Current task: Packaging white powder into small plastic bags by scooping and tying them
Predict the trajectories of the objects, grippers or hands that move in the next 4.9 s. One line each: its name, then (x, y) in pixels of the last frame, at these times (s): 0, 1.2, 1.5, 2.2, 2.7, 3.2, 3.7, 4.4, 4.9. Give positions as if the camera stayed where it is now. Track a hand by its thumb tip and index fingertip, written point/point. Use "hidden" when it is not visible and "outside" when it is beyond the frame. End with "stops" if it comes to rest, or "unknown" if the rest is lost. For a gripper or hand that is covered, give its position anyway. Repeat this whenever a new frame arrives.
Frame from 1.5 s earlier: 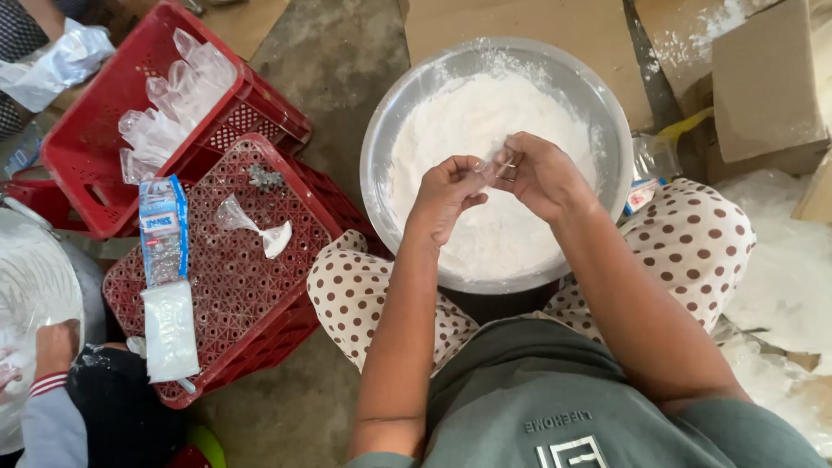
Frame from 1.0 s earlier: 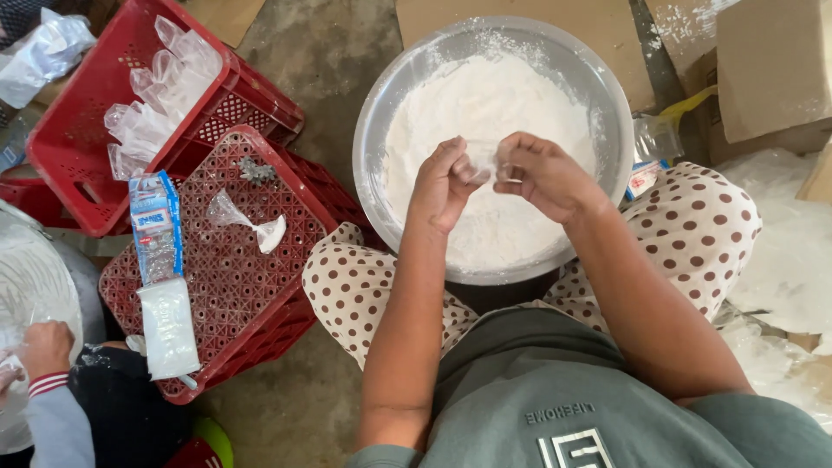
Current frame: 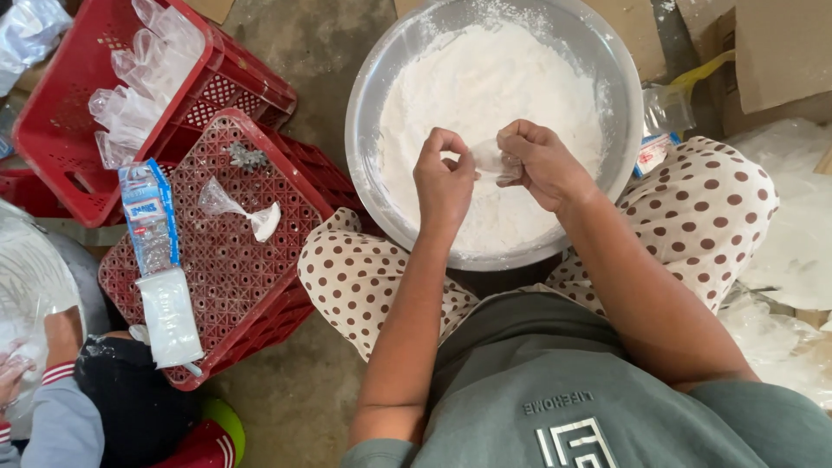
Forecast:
small clear plastic bag: (489, 159) (484, 161) (485, 168) (476, 163) (483, 157) (481, 157) (485, 152) (468, 142) (488, 130)
small metal spoon: hidden (547, 166) (516, 158) (505, 155) (507, 154) (500, 154) (510, 147) (544, 170) (536, 185)
left hand: (469, 157)/(466, 151) (470, 185)/(476, 143) (472, 185)/(479, 148) (486, 149)/(498, 150) (502, 142)/(507, 134) (482, 144)/(492, 122) (470, 157)/(483, 124) (448, 145)/(467, 120) (467, 129)/(489, 113)
right hand: (503, 138)/(502, 143) (560, 167)/(552, 160) (535, 140)/(525, 140) (526, 140)/(513, 139) (523, 132)/(513, 136) (522, 130)/(511, 133) (535, 123)/(523, 127) (563, 152)/(550, 147) (509, 110)/(504, 111)

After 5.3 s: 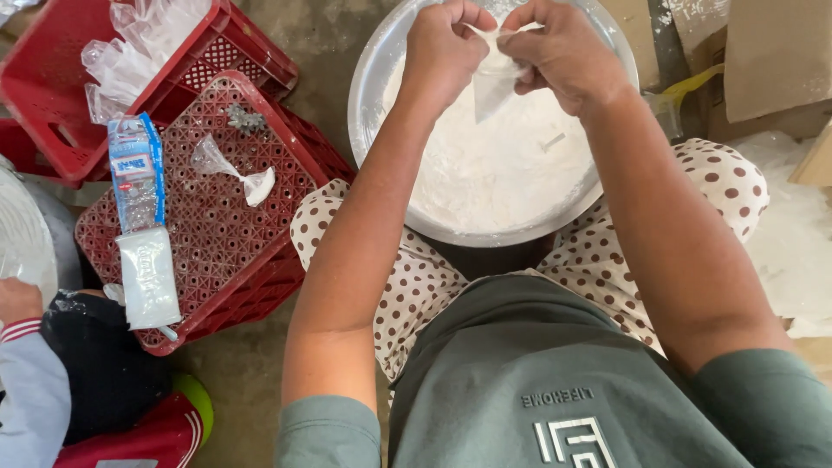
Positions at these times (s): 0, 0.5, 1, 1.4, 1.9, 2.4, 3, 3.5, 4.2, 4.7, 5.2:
small clear plastic bag: (494, 73) (495, 20) (514, 2) (516, 3) (493, 70) (506, 84) (500, 100) (498, 124) (501, 128) (497, 129) (487, 121)
left hand: (474, 49)/(490, 27) (501, 55)/(496, 30) (488, 39)/(493, 46) (475, 50)/(485, 70) (474, 66)/(476, 84) (475, 112)/(465, 120) (471, 121)/(470, 132) (468, 129)/(462, 133) (464, 130)/(462, 137) (469, 135)/(464, 145) (476, 143)/(473, 151)
right hand: (504, 39)/(510, 35) outside unknown

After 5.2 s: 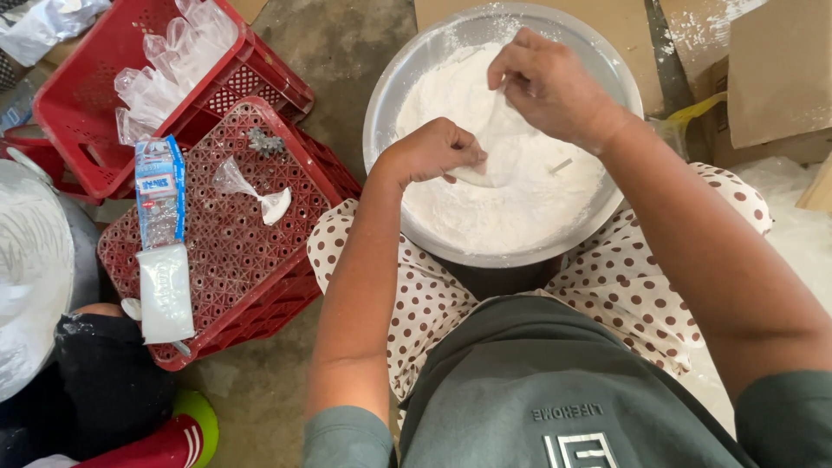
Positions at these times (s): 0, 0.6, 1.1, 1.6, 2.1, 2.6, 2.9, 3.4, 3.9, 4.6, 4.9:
small clear plastic bag: (494, 140) (512, 79) (564, 47) (627, 39) outside (812, 291) (812, 291) (812, 291) (812, 291) hidden hidden
small clear plastic bag: hidden hidden hidden hidden hidden hidden hidden hidden (719, 340) outside (643, 67)
left hand: (483, 161)/(480, 169) (490, 107)/(504, 123) (522, 93)/(541, 104) (567, 90)/(581, 113) (605, 110)/(614, 66) (548, 136)/(551, 104) (542, 142)/(544, 111) (538, 146)/(538, 116) (548, 147)/(550, 119) (743, 178)/(763, 147) (634, 61)/(624, 100)
right hand: (514, 81)/(499, 86) (534, 90)/(523, 47) (557, 62)/(535, 38) (702, 35)/outside outside (730, 280)/(711, 281) (742, 271)/(729, 266) (738, 330)/(729, 318) (726, 347)/(719, 348) outside (657, 101)/(641, 80)

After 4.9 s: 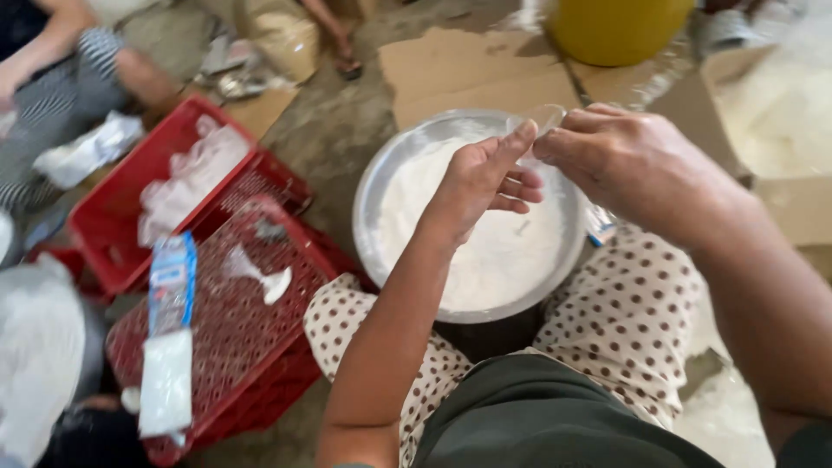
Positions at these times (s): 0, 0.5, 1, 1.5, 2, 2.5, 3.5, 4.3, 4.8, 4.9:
small clear plastic bag: (539, 137) (458, 167) (468, 188) (457, 205) (466, 212) (470, 215) (468, 220) (457, 216) (467, 218) (468, 215)
small metal spoon: (523, 226) (523, 226) (523, 226) (523, 226) (523, 226) (523, 226) (523, 226) (523, 213) (480, 216) (479, 217)
left hand: (525, 134)/(537, 160) (448, 170)/(452, 168) (453, 194)/(457, 193) (452, 196)/(450, 195) (448, 196)/(447, 199) (455, 204)/(447, 208) (449, 227)/(464, 206) (449, 238)/(451, 204) (460, 236)/(463, 205) (464, 226)/(465, 200)
right hand: (557, 159)/(541, 145) (458, 174)/(464, 153) (485, 164)/(482, 169) (475, 187)/(476, 187) (471, 209)/(472, 208) (475, 199)/(478, 199) (479, 206)/(478, 206) (529, 209)/(522, 204) (490, 209)/(484, 208) (491, 208)/(484, 207)

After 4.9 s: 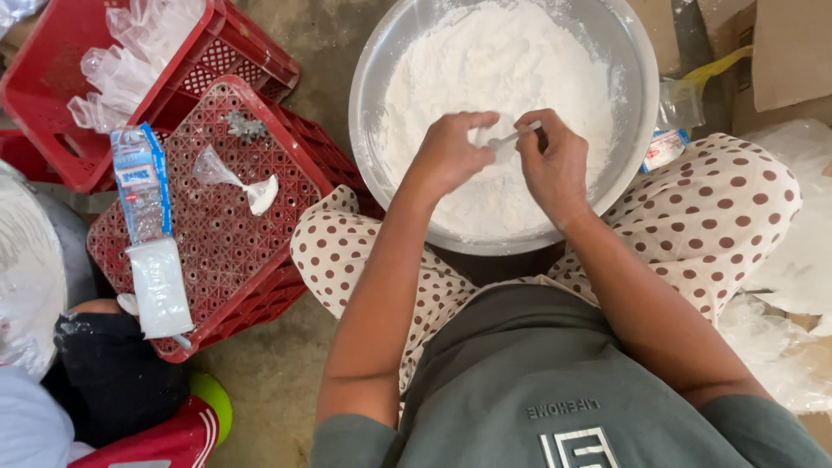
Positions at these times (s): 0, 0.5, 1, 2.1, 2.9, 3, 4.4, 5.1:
small clear plastic bag: (495, 138) (508, 137) (504, 128) (496, 128) (467, 119) (471, 112) (475, 89) (464, 86)
small metal spoon: (507, 139) (530, 123) (528, 119) (520, 121) (561, 145) (560, 154) (567, 143) (567, 143)
left hand: (490, 153)/(494, 117) (511, 131)/(508, 106) (508, 126)/(506, 95) (485, 141)/(494, 103) (449, 106)/(465, 90) (452, 105)/(468, 88) (453, 128)/(450, 130) (440, 125)/(440, 134)
right hand: (526, 131)/(518, 129) (533, 121)/(525, 118) (532, 118)/(527, 113) (551, 113)/(545, 109) (577, 140)/(572, 133) (573, 147)/(571, 140) outside outside

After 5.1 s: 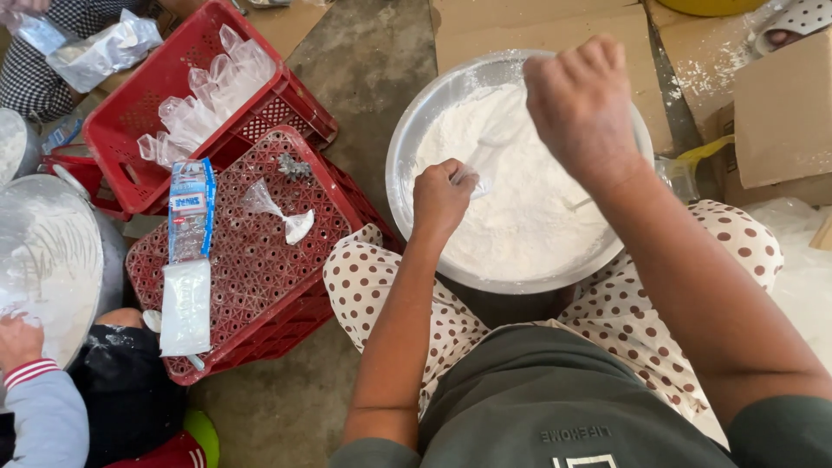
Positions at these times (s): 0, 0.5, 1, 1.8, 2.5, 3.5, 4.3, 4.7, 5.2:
small clear plastic bag: (497, 149) (500, 161) (494, 153) (632, 258) (710, 317) (710, 317) hidden hidden hidden
small clear plastic bag: hidden hidden hidden hidden hidden (678, 398) (782, 232) (580, 172) (507, 165)
left hand: (472, 179)/(471, 188) (469, 185)/(467, 191) (470, 188)/(469, 191) (494, 185)/(489, 153) (506, 201)/(501, 173) (516, 207)/(517, 181) (770, 253)/(764, 237) (566, 196)/(565, 192) (499, 171)/(490, 166)
right hand: (533, 64)/(539, 72) (550, 110)/(539, 112) (625, 26)/(603, 6) unknown

